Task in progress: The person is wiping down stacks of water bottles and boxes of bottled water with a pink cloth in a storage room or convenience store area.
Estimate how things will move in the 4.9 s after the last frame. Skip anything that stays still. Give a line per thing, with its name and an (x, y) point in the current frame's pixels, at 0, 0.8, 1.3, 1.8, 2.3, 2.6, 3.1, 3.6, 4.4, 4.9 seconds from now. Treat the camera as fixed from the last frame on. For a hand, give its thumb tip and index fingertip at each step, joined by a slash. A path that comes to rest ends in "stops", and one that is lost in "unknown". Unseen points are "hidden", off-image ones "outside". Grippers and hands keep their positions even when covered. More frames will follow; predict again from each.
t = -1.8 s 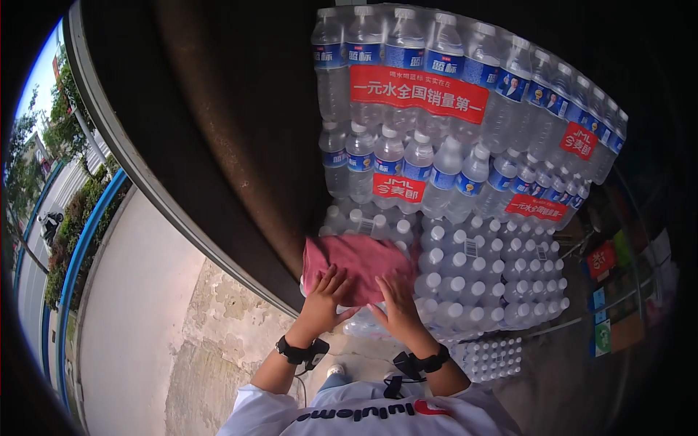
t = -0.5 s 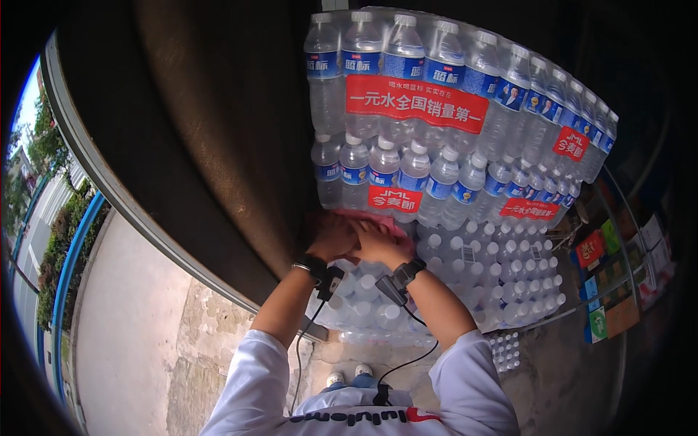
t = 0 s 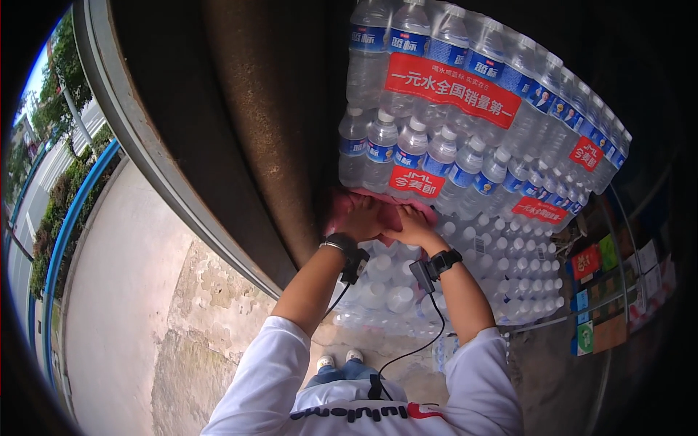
pink cloth: (382, 211) (381, 220) (377, 241) (368, 273) (367, 267) (365, 299) (364, 311) (356, 275) (360, 327) (442, 309)
left hand: (383, 226)/(382, 206) (384, 249)/(380, 225) (368, 272)/(369, 244) (352, 306)/(360, 282) (352, 288)/(363, 266) (349, 316)/(352, 303) (349, 323)/(350, 314) (358, 301)/(362, 284) (357, 342)/(363, 337) (425, 331)/(438, 319)
right hand: (385, 234)/(398, 204) (381, 249)/(394, 224) (383, 271)/(395, 238) (376, 316)/(388, 285) (380, 290)/(384, 278) (377, 317)/(374, 311) (373, 322)/(369, 314) (373, 306)/(371, 301) (373, 349)/(371, 344) (452, 334)/(458, 330)

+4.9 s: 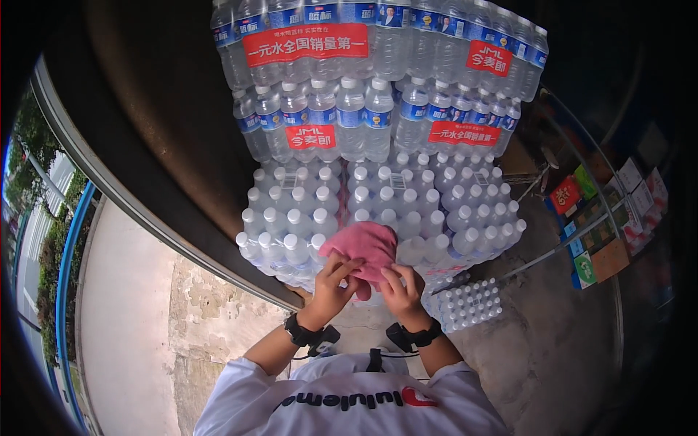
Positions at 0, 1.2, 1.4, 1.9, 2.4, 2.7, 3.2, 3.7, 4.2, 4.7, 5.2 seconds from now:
pink cloth: (362, 250) (416, 272) (409, 235) (399, 259) (440, 231) (407, 208) (428, 213) (491, 210) (468, 225) (452, 257) (489, 234)
left hand: (353, 276)/(360, 261) (406, 283)/(402, 281) (413, 263)/(417, 250) (405, 275)/(408, 269) (432, 250)/(437, 233) (432, 244)/(434, 229) (451, 257)/(451, 253) (466, 224)/(474, 201) (449, 261)/(449, 237) (436, 277)/(437, 266) (485, 257)/(491, 242)
right hand: (385, 276)/(384, 268) (423, 281)/(426, 271) (426, 259)/(431, 246) (415, 275)/(416, 261) (451, 246)/(454, 231) (439, 237)/(436, 228) (441, 257)/(442, 254) (489, 218)/(490, 204) (453, 252)/(455, 237) (446, 276)/(444, 264) (506, 252)/(508, 242)

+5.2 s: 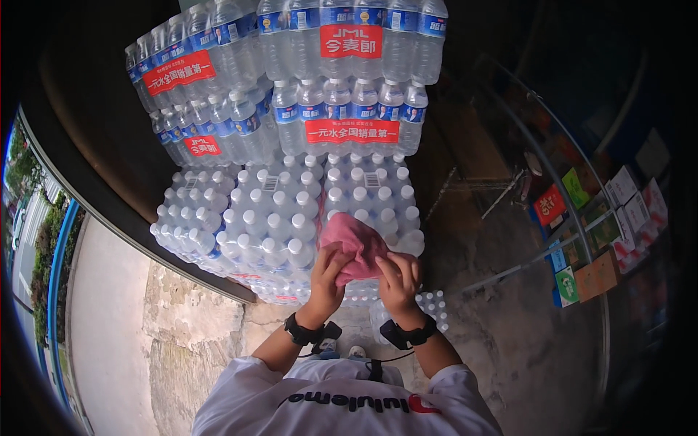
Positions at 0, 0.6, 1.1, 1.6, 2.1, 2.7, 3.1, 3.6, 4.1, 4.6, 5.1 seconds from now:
pink cloth: (354, 244) (360, 271) (363, 270) (384, 244) (372, 280) (420, 227) (405, 242) (396, 271) (419, 224) (401, 219) (401, 222)
left hand: (350, 270)/(354, 254) (360, 282)/(358, 272) (362, 293)/(364, 279) (386, 267)/(384, 257) (386, 288)/(382, 284) (409, 262)/(409, 252) (408, 267)/(411, 260) (396, 283)/(394, 285) (405, 240)/(411, 224) (398, 244)/(403, 226) (403, 243)/(403, 224)
right hand: (384, 268)/(378, 257) (367, 281)/(368, 271) (379, 288)/(381, 280) (396, 259)/(399, 250) (386, 283)/(385, 273) (429, 249)/(426, 234) (412, 252)/(415, 241) (405, 276)/(406, 266) (413, 238)/(413, 218) (408, 239)/(404, 220) (410, 238)/(404, 217)

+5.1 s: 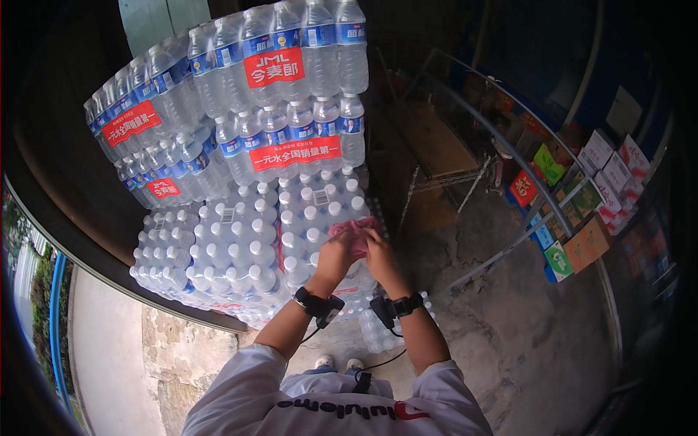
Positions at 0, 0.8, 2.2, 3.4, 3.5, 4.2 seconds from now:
pink cloth: (353, 234) (343, 291) (343, 242) (340, 238) (339, 237) (335, 217)
left hand: (358, 255)/(355, 236) (339, 295)/(342, 279) (357, 269)/(348, 245) (353, 261)/(349, 257) (353, 262)/(348, 258) (344, 239)/(343, 232)
right hand: (366, 249)/(356, 229) (356, 294)/(350, 284) (366, 259)/(365, 239) (363, 255)/(362, 229) (362, 256)/(362, 231) (351, 238)/(348, 210)

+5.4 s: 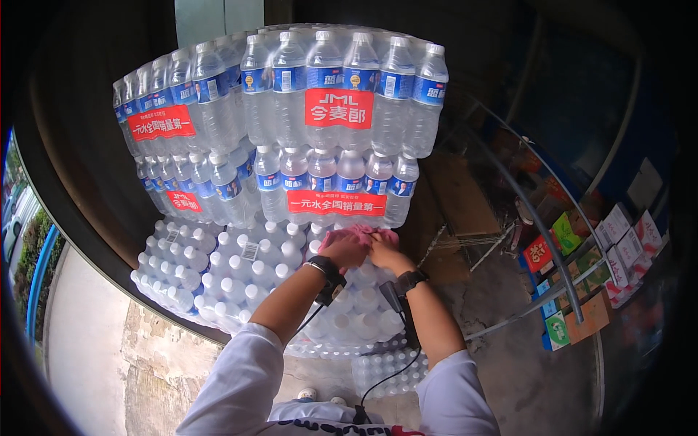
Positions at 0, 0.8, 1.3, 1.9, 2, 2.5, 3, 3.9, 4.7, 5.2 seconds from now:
pink cloth: (361, 238) (343, 268) (343, 253) (336, 259) (336, 251) (334, 239) (338, 237) (347, 290) (320, 333) (232, 293)
left hand: (358, 260)/(363, 253) (343, 287)/(351, 280) (338, 278)/(339, 271) (330, 279)/(336, 268) (330, 270)/(337, 261) (328, 255)/(335, 250) (336, 257)/(348, 248) (352, 322)/(360, 298) (318, 348)/(326, 338) (236, 318)/(237, 305)
right hand: (366, 247)/(362, 233) (355, 289)/(347, 278) (358, 271)/(356, 257) (349, 271)/(345, 257) (348, 262)/(344, 249) (344, 248)/(341, 235) (352, 247)/(352, 243) (362, 305)/(366, 286) (339, 347)/(335, 342) (258, 314)/(254, 302)

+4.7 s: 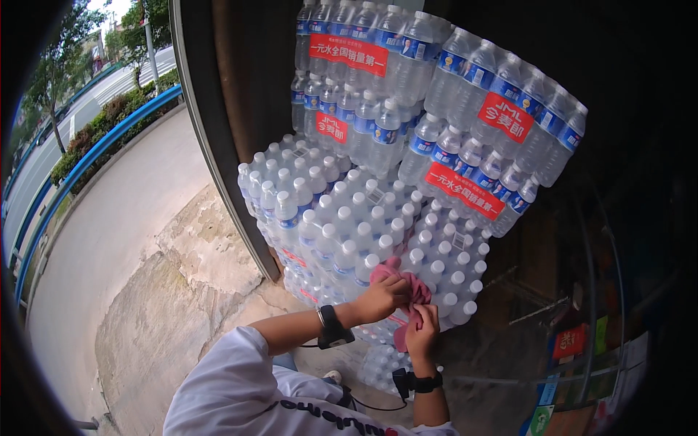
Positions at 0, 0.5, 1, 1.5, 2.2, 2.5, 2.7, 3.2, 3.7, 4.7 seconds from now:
pink cloth: (406, 292) (344, 223) (348, 217) (367, 190) (350, 231) (329, 225) (287, 170) (286, 169) (307, 150) (360, 403)
left hand: (396, 305)/(409, 299) (336, 246)/(346, 235) (344, 237)/(359, 220) (364, 212)/(378, 201) (339, 257)/(359, 246) (313, 242)/(326, 240) (278, 187)/(290, 180) (281, 187)/(293, 175) (308, 167)/(315, 165) (362, 395)/(376, 389)
right hand: (414, 312)/(415, 305) (358, 252)/(361, 239) (355, 237)/(372, 225) (370, 212)/(386, 201) (362, 264)/(369, 252) (343, 251)/(342, 240) (303, 199)/(301, 191) (305, 184)/(304, 182) (324, 171)/(326, 169) (349, 410)/(384, 392)

